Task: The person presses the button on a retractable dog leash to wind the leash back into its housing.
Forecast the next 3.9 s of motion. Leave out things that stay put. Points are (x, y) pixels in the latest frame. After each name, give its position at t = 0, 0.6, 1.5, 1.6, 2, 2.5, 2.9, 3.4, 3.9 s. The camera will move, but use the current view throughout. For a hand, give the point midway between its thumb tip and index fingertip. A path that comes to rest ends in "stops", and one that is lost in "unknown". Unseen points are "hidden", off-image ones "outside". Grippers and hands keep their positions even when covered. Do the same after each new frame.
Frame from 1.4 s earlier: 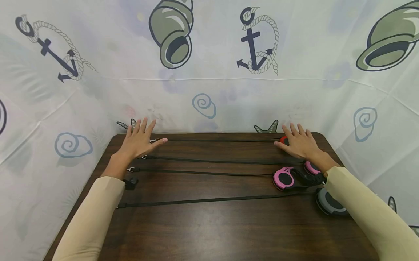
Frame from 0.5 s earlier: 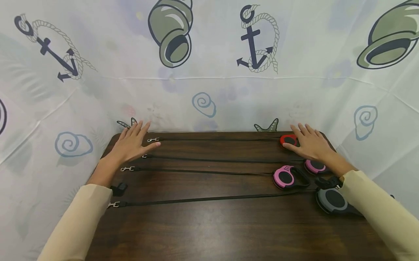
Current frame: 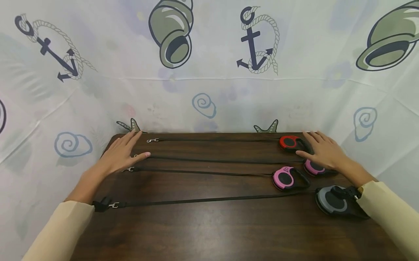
left hand: (141, 143) (132, 157) (119, 188) (118, 191) (116, 200) (117, 204) stops
right hand: (295, 143) (312, 154) (332, 176) (333, 178) (332, 185) (331, 189) stops

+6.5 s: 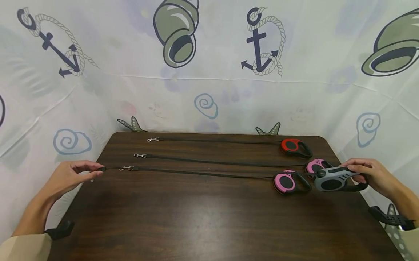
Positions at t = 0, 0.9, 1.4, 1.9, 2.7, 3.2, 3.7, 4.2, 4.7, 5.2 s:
gray retractable dog leash: (331, 180) (325, 170) (324, 169) (318, 168) (307, 166) (300, 165) (294, 163) (286, 163) (280, 162) (274, 161)
left hand: (98, 171) (93, 166) (95, 164) (100, 163) (110, 162) (116, 160) (122, 158) (129, 158) (136, 156) (142, 155)
right hand: (338, 166) (334, 157) (333, 156) (324, 156) (312, 155) (306, 153) (299, 152) (292, 152) (285, 151) (279, 150)

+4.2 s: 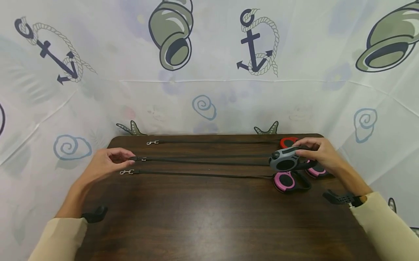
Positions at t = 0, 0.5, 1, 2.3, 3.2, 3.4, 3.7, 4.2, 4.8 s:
gray retractable dog leash: (285, 161) (278, 161) (273, 160) (263, 161) (253, 160) (251, 161) (247, 160) (244, 160) (240, 160)
left hand: (129, 161) (135, 159) (141, 157) (154, 157) (163, 157) (166, 156) (169, 156) (172, 156) (177, 156)
right hand: (289, 150) (282, 149) (277, 148) (267, 150) (258, 149) (255, 150) (253, 149) (249, 149) (245, 149)

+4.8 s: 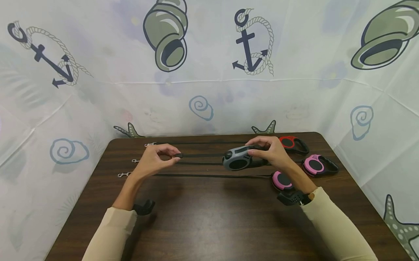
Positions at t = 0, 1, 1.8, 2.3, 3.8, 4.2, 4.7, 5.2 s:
gray retractable dog leash: (237, 160) (231, 162) (225, 164) (223, 164) (219, 170) (214, 177) (200, 185) (188, 191)
left hand: (174, 157) (185, 159) (193, 160) (198, 160) (201, 166) (200, 174) (188, 179) (176, 184)
right hand: (242, 149) (236, 151) (230, 152) (228, 153) (221, 159) (216, 164) (204, 171) (192, 177)

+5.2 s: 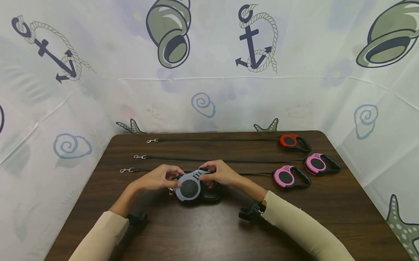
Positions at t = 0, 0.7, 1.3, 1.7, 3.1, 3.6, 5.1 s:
gray retractable dog leash: (189, 188) (182, 190) stops
left hand: (178, 181) (172, 185) (172, 187) (171, 188) (154, 171) (140, 168) (128, 168)
right hand: (194, 174) (188, 178) (189, 180) (189, 180) (219, 169) (243, 166) (280, 169)

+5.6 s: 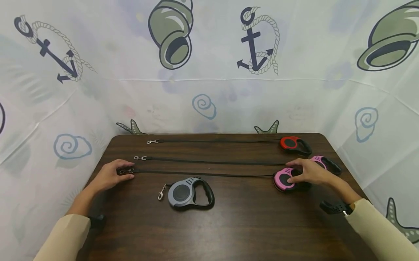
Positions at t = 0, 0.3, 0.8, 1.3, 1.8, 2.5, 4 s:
left hand: (129, 170) (130, 171) (130, 171) (130, 172) (129, 171) (126, 172) (120, 171)

